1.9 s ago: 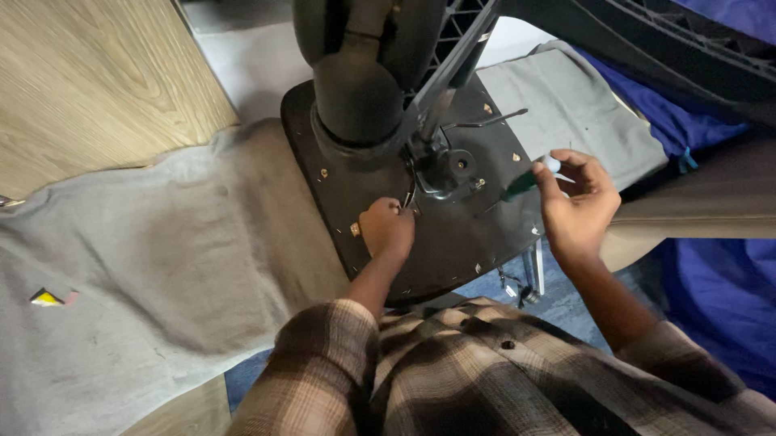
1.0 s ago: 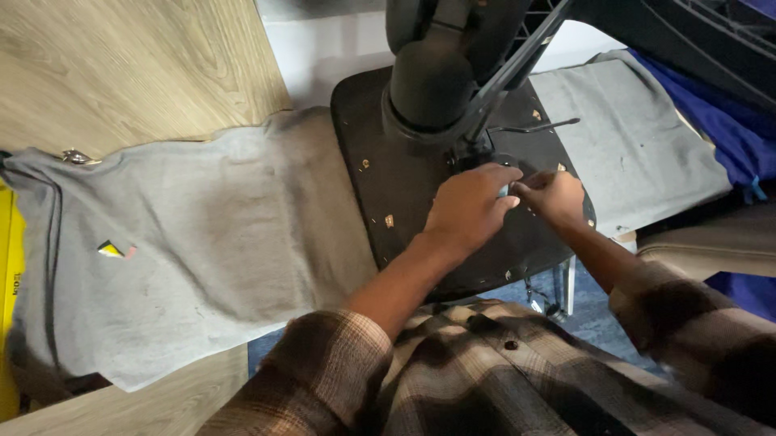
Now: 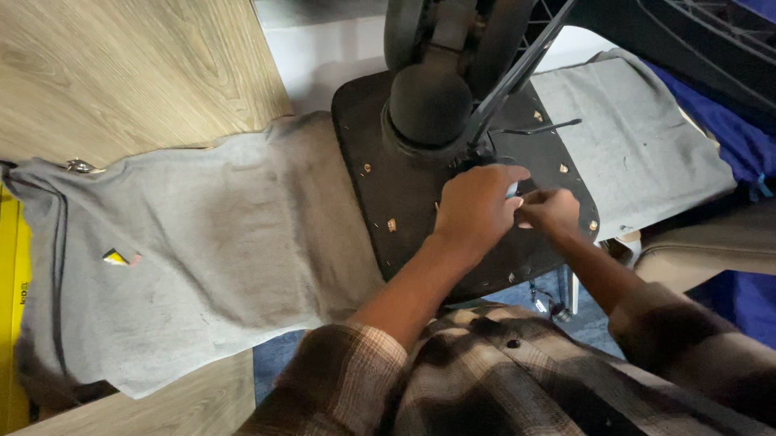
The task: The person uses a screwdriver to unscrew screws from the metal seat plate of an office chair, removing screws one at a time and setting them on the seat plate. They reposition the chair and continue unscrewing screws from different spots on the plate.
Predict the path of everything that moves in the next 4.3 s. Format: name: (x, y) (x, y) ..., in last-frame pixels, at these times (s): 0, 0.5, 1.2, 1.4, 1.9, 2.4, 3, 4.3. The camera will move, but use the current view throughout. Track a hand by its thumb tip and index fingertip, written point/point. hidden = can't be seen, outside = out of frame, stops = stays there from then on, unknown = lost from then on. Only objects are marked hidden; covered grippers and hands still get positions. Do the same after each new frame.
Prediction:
green and grey screwdriver: (512, 189) (515, 191) (524, 194) (485, 188) (438, 186) (426, 192) (417, 197) (419, 203)
left hand: (520, 200)/(526, 171) (532, 194)/(523, 168) (379, 220)/(373, 204) (382, 238)/(381, 220) (405, 232)/(395, 206) (399, 223)/(401, 219) (396, 225)/(398, 224) (391, 236)/(398, 234)
right hand: (519, 211)/(524, 207) (520, 208)/(520, 189) (525, 198)/(554, 164) (489, 188)/(511, 150) (443, 192)/(456, 155) (432, 200)/(442, 167) (421, 209)/(424, 172) (430, 203)/(438, 181)

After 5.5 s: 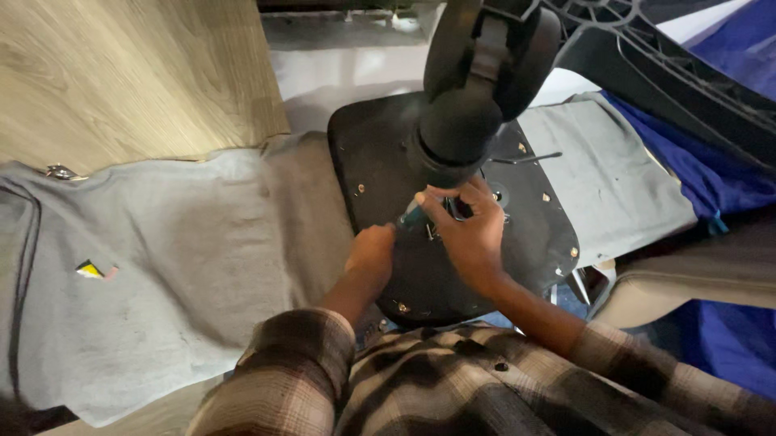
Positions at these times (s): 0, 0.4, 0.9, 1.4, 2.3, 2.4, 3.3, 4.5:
right hand: (422, 194)/(430, 189) (423, 194)/(431, 184) (419, 206)/(419, 184) (410, 211)/(414, 193) (421, 201)/(426, 192) (421, 201)/(426, 193) (426, 198)/(428, 180) (423, 208)/(423, 189)

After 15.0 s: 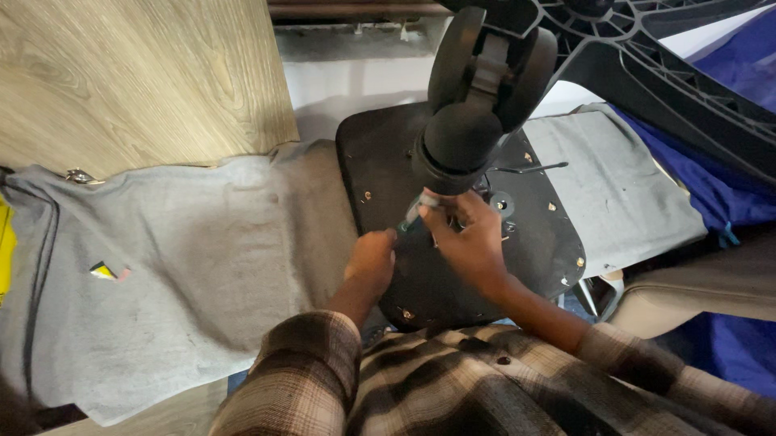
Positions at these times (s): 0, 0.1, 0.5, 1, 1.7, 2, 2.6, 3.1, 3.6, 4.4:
left hand: (388, 250)/(391, 240) (390, 248)/(394, 242) (392, 244)/(397, 236) (387, 243)/(394, 241) (388, 247)/(393, 247) (388, 245)/(392, 243) (388, 246)/(386, 246) (393, 250)/(386, 246) (400, 239)/(400, 221) (397, 240)/(397, 231)
right hand: (424, 215)/(428, 197) (417, 218)/(426, 198) (431, 208)/(432, 189) (429, 210)/(429, 193) (421, 210)/(426, 200) (426, 211)/(427, 197) (418, 209)/(425, 197) (425, 208)/(428, 198) (424, 207)/(430, 195) (426, 199)/(434, 183)

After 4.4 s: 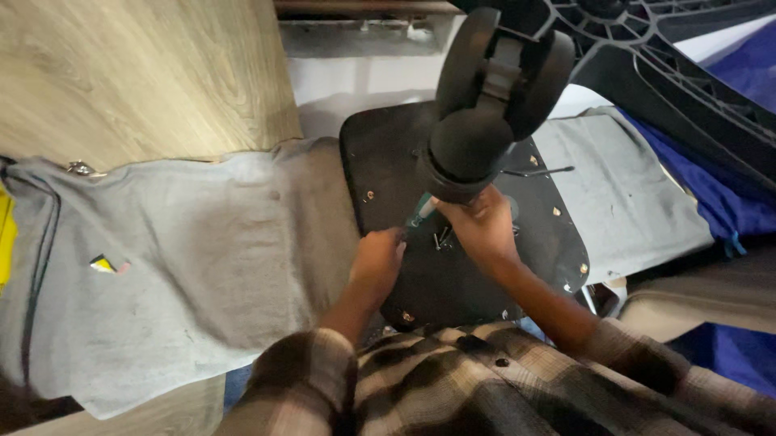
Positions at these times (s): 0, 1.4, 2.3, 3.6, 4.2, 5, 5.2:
right hand: (436, 202)/(444, 186) (432, 207)/(436, 189) (426, 213)/(434, 202) (439, 202)/(444, 184) (429, 205)/(430, 186) stops

